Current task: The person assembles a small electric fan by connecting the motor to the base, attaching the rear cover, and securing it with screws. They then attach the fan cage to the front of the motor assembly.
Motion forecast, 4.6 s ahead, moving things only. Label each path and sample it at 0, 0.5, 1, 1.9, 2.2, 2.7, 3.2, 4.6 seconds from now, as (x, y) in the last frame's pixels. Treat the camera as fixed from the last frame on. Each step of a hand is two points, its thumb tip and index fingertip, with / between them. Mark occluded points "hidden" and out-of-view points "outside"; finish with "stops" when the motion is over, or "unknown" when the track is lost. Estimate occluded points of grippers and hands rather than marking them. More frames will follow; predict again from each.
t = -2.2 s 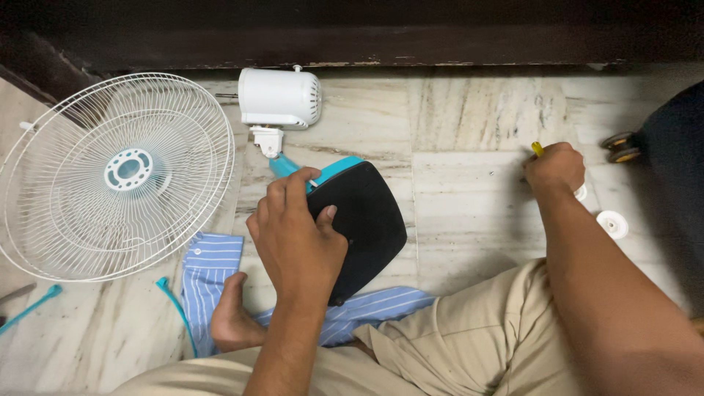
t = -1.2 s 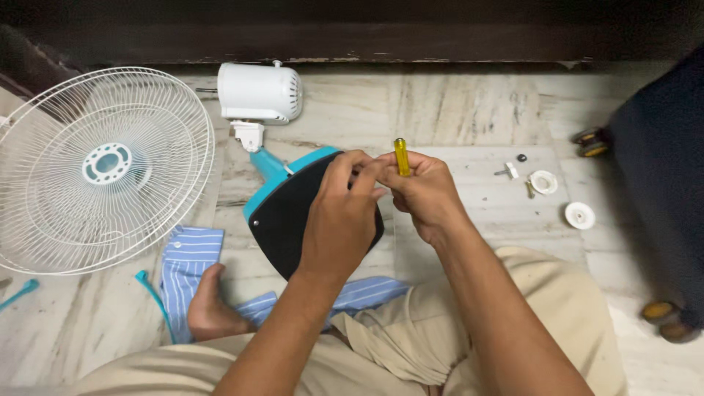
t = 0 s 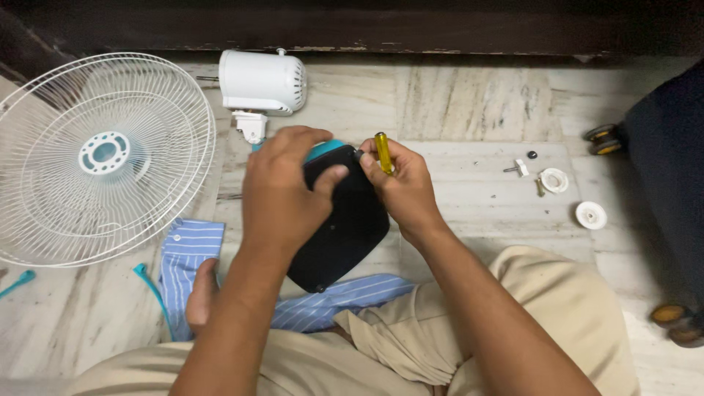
yellow screwdriver: (385, 157) (375, 160) (377, 158) (396, 160) (394, 165) (389, 169) (379, 182) (381, 184)
small black rubber foot with screw: (359, 153) (349, 156) (347, 158) stops
left hand: (340, 169)/(326, 138) (341, 178)/(328, 145) (343, 174)/(338, 151) stops
right hand: (361, 156)/(358, 158) (353, 160)/(355, 155) (345, 162)/(352, 152) (378, 164)/(393, 148) (375, 167)/(391, 154) (371, 169)/(389, 161) (360, 183)/(382, 173) (359, 170)/(379, 181)

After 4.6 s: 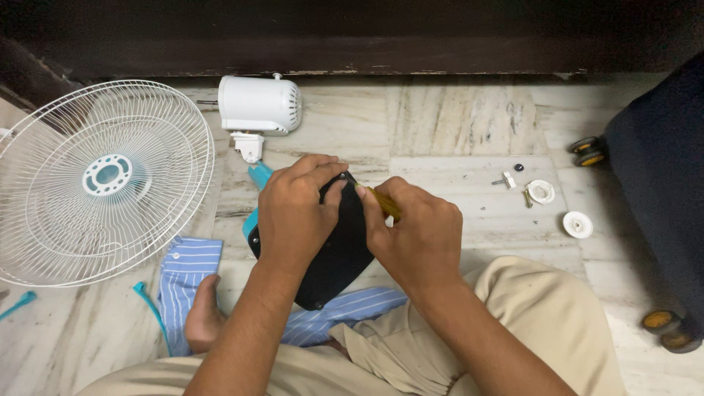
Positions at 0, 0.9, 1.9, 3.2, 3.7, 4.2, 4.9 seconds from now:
right hand: (360, 186)/(379, 197) (362, 198)/(387, 190) (366, 186)/(380, 194) (361, 189)/(370, 192) (357, 189)/(371, 197) (360, 194)/(371, 193) (355, 190)/(361, 187)

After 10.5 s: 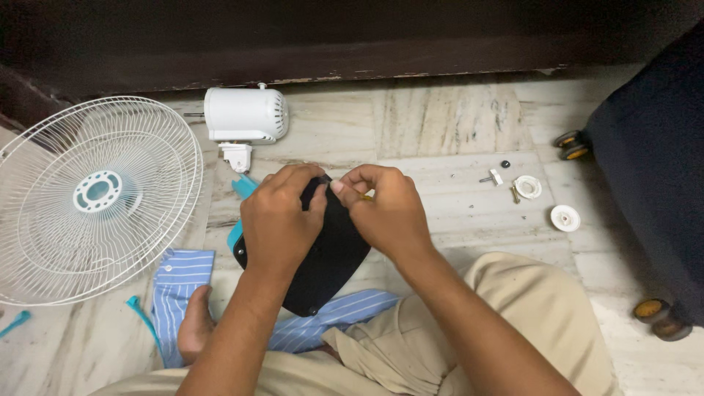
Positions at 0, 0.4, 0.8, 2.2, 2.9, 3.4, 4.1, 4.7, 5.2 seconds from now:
teal fan base with black bottom plate: (316, 244) (317, 240) (314, 239) (295, 247) (307, 236) (321, 231) (315, 234) stops
yellow screwdriver: (364, 198) (544, 113) (520, 152) (414, 196) (398, 187) (401, 190) (387, 202) (387, 195) (397, 193)
small black rubber foot with screw: (323, 179) (323, 179) (317, 185) (352, 268) (374, 229) (372, 226) hidden hidden hidden
small black rubber foot with screw: (505, 164) (505, 164) hidden hidden hidden hidden (349, 192) (350, 181) (358, 175)
left hand: (322, 187)/(319, 172) (320, 186)/(316, 171) (323, 194)/(305, 166) (280, 259)/(240, 228) (240, 294)/(249, 257) (343, 202)/(336, 167) (328, 207)/(328, 169) stops
right hand: (337, 187)/(342, 192) (515, 115)/(513, 134) (503, 163)/(519, 165) (393, 190)/(386, 197) (376, 177)/(373, 181) (372, 180)/(370, 179) (355, 194)/(351, 187) (356, 181)/(351, 178) (360, 181)/(364, 174)

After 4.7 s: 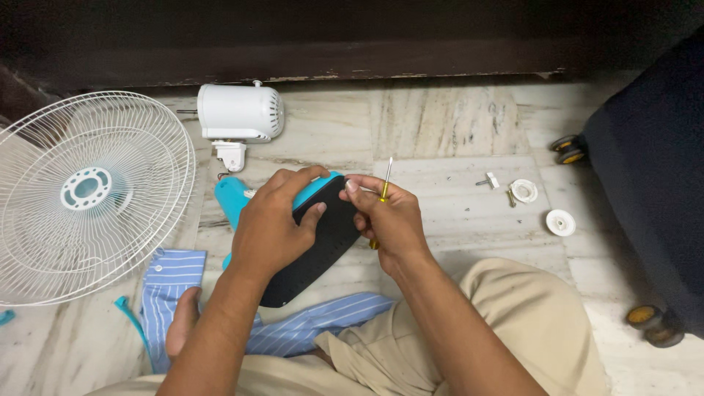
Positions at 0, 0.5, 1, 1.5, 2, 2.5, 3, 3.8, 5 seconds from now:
teal fan base with black bottom plate: (310, 238) (309, 238) (309, 238) (310, 239) (311, 243) (304, 248) (302, 246) stops
yellow screwdriver: (383, 199) (393, 196) (383, 197) (374, 197) (373, 200) (365, 201) (364, 202) (357, 210) (363, 216)
small black rubber foot with screw: (345, 185) (355, 178) (346, 185) (341, 188) (341, 192) (328, 197) (325, 195) (320, 192) (320, 193)
left hand: (321, 209)/(323, 172) (320, 210)/(322, 172) (319, 209)/(321, 172) (319, 210)/(322, 173) (319, 214)/(320, 178) (328, 210)/(330, 186) (321, 208)/(336, 193) (313, 206)/(323, 186) (314, 204)/(324, 183)
right hand: (351, 184)/(346, 181) (356, 184)/(361, 176) (345, 192)/(348, 182) (339, 194)/(343, 185) (339, 197)/(341, 182) (328, 206)/(333, 187) (331, 205)/(334, 184) (354, 217)/(357, 203) (344, 209)/(353, 205)

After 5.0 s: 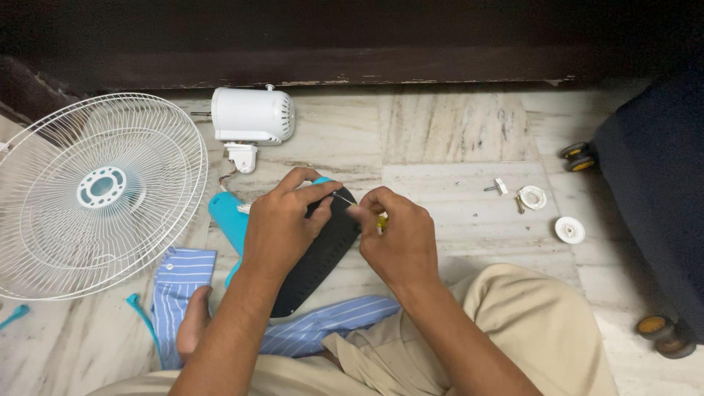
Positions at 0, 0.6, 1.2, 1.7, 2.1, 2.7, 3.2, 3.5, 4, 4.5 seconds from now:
yellow screwdriver: (375, 218) (367, 214) (370, 214) (372, 215) (373, 210) (376, 212) (375, 209) (367, 210) (367, 209) (359, 204)
left hand: (327, 205)/(337, 184) (329, 204)/(339, 183) (330, 202)/(339, 184) (330, 203)/(339, 184) (331, 204)/(336, 177) (332, 203)/(336, 179) (333, 199)/(339, 185) (333, 199)/(337, 185) (330, 201)/(333, 179) (330, 200)/(327, 162)

